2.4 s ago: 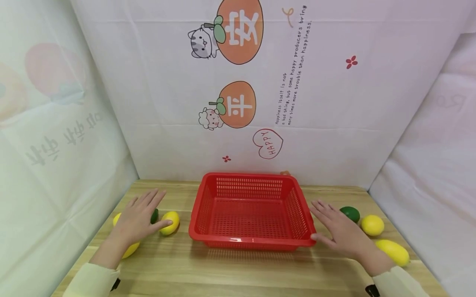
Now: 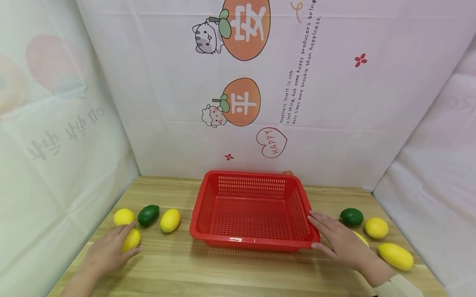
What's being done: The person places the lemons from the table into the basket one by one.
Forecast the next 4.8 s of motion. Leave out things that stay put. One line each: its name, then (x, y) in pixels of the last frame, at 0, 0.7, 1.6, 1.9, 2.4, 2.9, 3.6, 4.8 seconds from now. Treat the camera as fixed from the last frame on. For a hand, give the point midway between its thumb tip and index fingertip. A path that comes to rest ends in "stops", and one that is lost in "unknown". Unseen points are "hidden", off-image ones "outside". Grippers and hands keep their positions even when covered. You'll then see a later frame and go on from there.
yellow lemon: (130, 241) (131, 241) (131, 241) (132, 238) (138, 231) (144, 224) (153, 217) (177, 203)
left hand: (144, 236) (143, 239) (142, 240) (142, 238) (146, 231) (151, 226) (159, 217) (185, 204)

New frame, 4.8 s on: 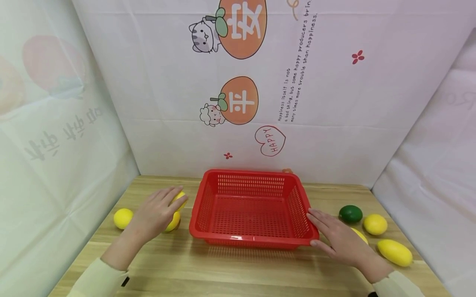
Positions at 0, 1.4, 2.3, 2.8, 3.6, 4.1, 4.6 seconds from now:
yellow lemon: (176, 202) (211, 205) (237, 207) (250, 211) (254, 217) (240, 211) (240, 211)
left hand: (184, 203) (221, 203) (246, 209) (258, 211) (262, 216) (258, 214) (255, 211)

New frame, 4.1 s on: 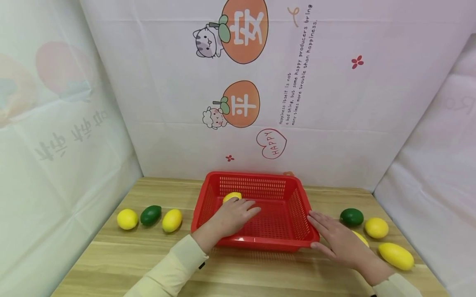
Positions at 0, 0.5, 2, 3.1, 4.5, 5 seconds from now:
left hand: (259, 215) (256, 212) (237, 202) (204, 195) (191, 211) (190, 214)

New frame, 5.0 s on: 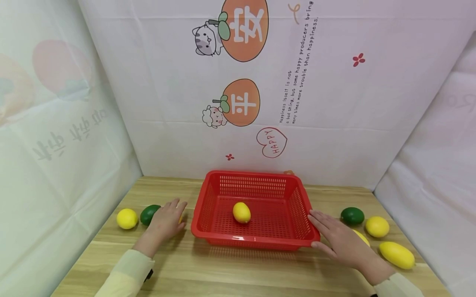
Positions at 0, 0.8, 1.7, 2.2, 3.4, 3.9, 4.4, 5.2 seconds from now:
yellow lemon: (173, 219) (174, 218) (174, 218) (175, 210) (177, 198) (183, 192) (197, 191) (218, 194)
left hand: (190, 213) (187, 217) (186, 218) (187, 212) (189, 199) (194, 193) (209, 192) (228, 196)

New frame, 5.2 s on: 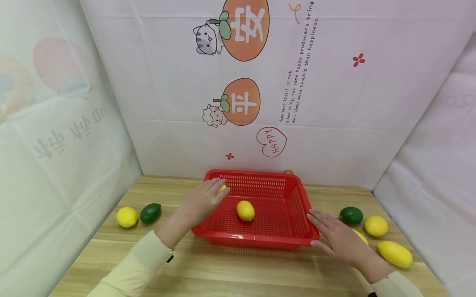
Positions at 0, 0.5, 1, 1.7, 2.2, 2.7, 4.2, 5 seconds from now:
yellow lemon: (219, 193) (232, 199) (243, 202) (255, 204) (257, 206) (257, 210) (272, 231) (272, 231)
left hand: (228, 195) (241, 200) (253, 206) (266, 208) (268, 211) (268, 214) (259, 207) (238, 203)

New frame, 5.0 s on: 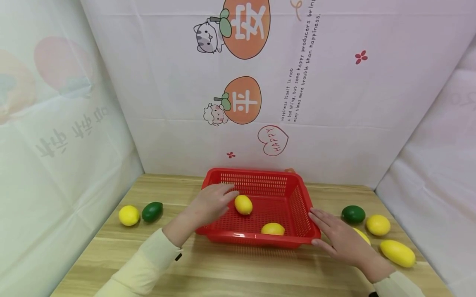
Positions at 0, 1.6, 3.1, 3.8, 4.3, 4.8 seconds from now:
left hand: (239, 202) (184, 199) (169, 207) (166, 210) stops

